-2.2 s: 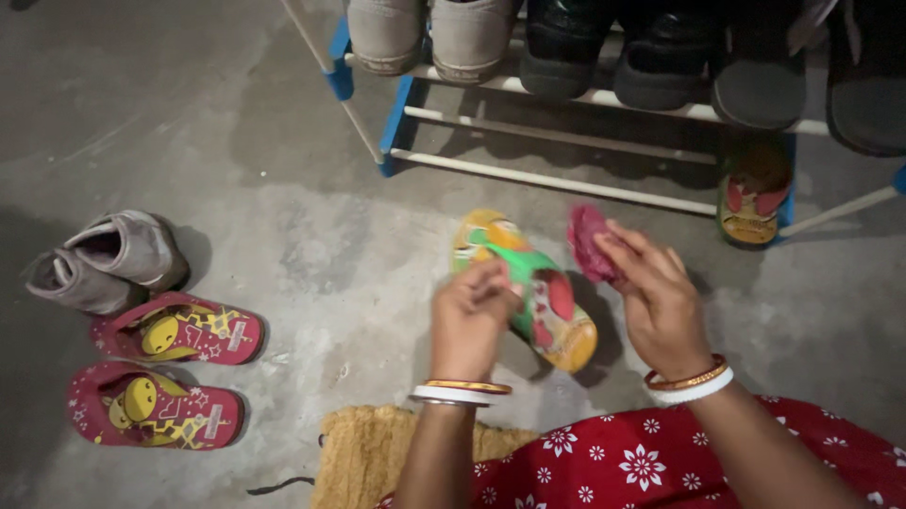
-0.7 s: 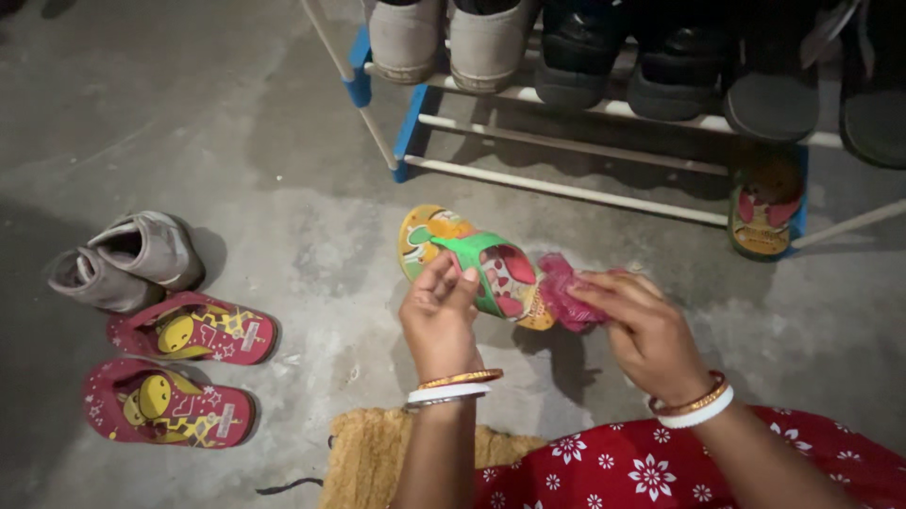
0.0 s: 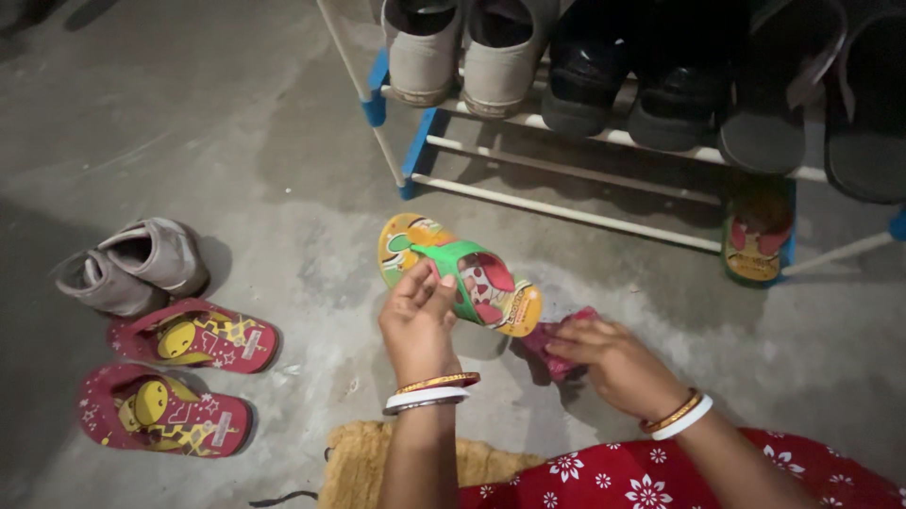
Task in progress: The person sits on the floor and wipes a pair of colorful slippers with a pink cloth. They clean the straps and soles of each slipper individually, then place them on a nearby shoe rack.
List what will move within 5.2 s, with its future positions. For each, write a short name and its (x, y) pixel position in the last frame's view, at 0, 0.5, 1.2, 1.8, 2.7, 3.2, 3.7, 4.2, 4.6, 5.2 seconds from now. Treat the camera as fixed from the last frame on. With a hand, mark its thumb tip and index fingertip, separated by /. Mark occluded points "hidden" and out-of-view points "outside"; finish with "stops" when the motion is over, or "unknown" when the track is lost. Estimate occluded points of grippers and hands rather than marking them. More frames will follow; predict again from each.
yellow slipper with green strap: (460, 274) (484, 285) (564, 330) (628, 280) (656, 229) (657, 226) (657, 222) (687, 214) stops
pink cloth: (561, 345) (555, 368) stops
left hand: (448, 276)/(438, 255) (478, 290)/(473, 264) (573, 328)/(559, 296) (625, 303)/(604, 284) (647, 205)/(633, 196) (632, 204)/(617, 207) (647, 225)/(640, 204) (576, 268)/(556, 226) (410, 335)/(393, 305) (172, 437)/(108, 443)
right hand: (595, 364)/(551, 345) (574, 363)/(558, 341) (605, 338)/(606, 325) (673, 292)/(673, 287) (686, 264)/(695, 229) (677, 267)/(686, 236) (670, 273)/(681, 234) (675, 274)/(697, 230) (587, 346)/(582, 296) (348, 367)/(339, 328)

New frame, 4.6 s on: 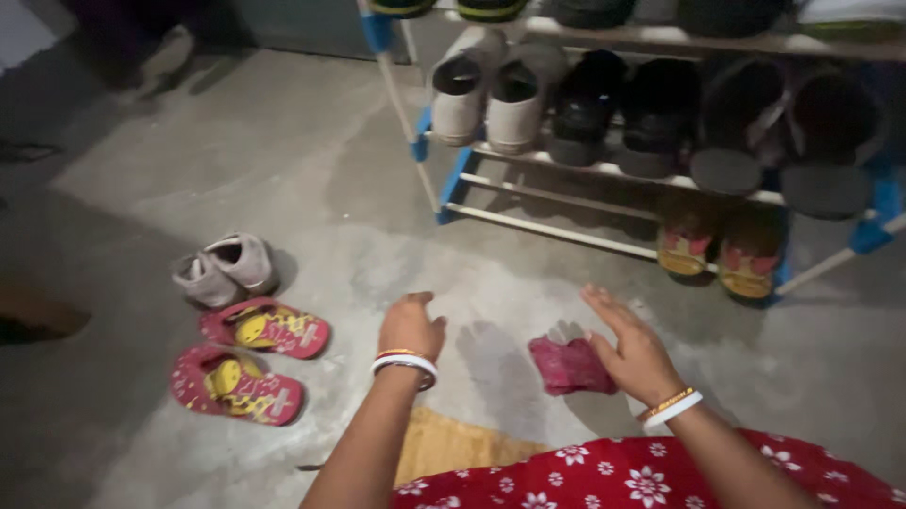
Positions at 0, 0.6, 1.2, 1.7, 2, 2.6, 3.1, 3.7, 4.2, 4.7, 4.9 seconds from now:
pink cloth: (571, 365) (571, 365) (571, 365) (571, 365) (571, 365) (571, 365) (571, 365) (647, 351) (677, 302) (614, 277) (611, 276)
pink giraffe-print flip-flop: (265, 329) (265, 329) (265, 329) (274, 329) (269, 327) (463, 323) (568, 337) (569, 339) (551, 310) (571, 312) (591, 315)
pink giraffe-print flip-flop: (236, 386) (238, 379) (247, 373) (267, 377) (261, 377) (330, 358) (500, 334) (499, 312) stops
left hand: (441, 319)/(429, 295) (242, 394)/(196, 392) (265, 391)/(242, 389) (282, 392)/(269, 400) (278, 396)/(267, 401) (338, 365)/(323, 366) (480, 326)/(469, 326) (503, 309)/(495, 287) (558, 300)/(548, 295) (574, 324)/(562, 302) (587, 335)/(577, 312)
right hand: (591, 335)/(586, 291) (388, 347)/(383, 317) (330, 335)/(337, 334) (335, 336)/(347, 325) (327, 334)/(333, 333) (529, 359)/(527, 350) (626, 402)/(618, 387) (656, 368)/(656, 349) (669, 312)/(673, 296) (615, 307)/(597, 279) (615, 316)/(595, 288)

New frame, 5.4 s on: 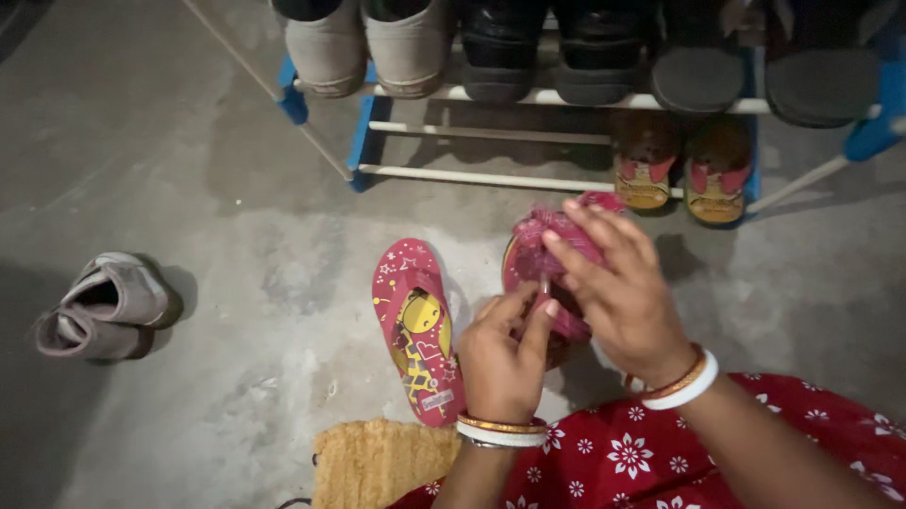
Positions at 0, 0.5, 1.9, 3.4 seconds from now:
pink cloth: (559, 240) (578, 228) (585, 227) (580, 279)
pink giraffe-print flip-flop: (545, 290) (517, 294) (523, 295) (530, 352)
left hand: (550, 304)/(533, 286) (512, 299)/(506, 288) (521, 305)/(506, 296) (552, 362)/(552, 331)
right hand: (586, 275)/(566, 234) (604, 262)/(589, 229) (621, 260)/(590, 232) (601, 292)/(574, 280)

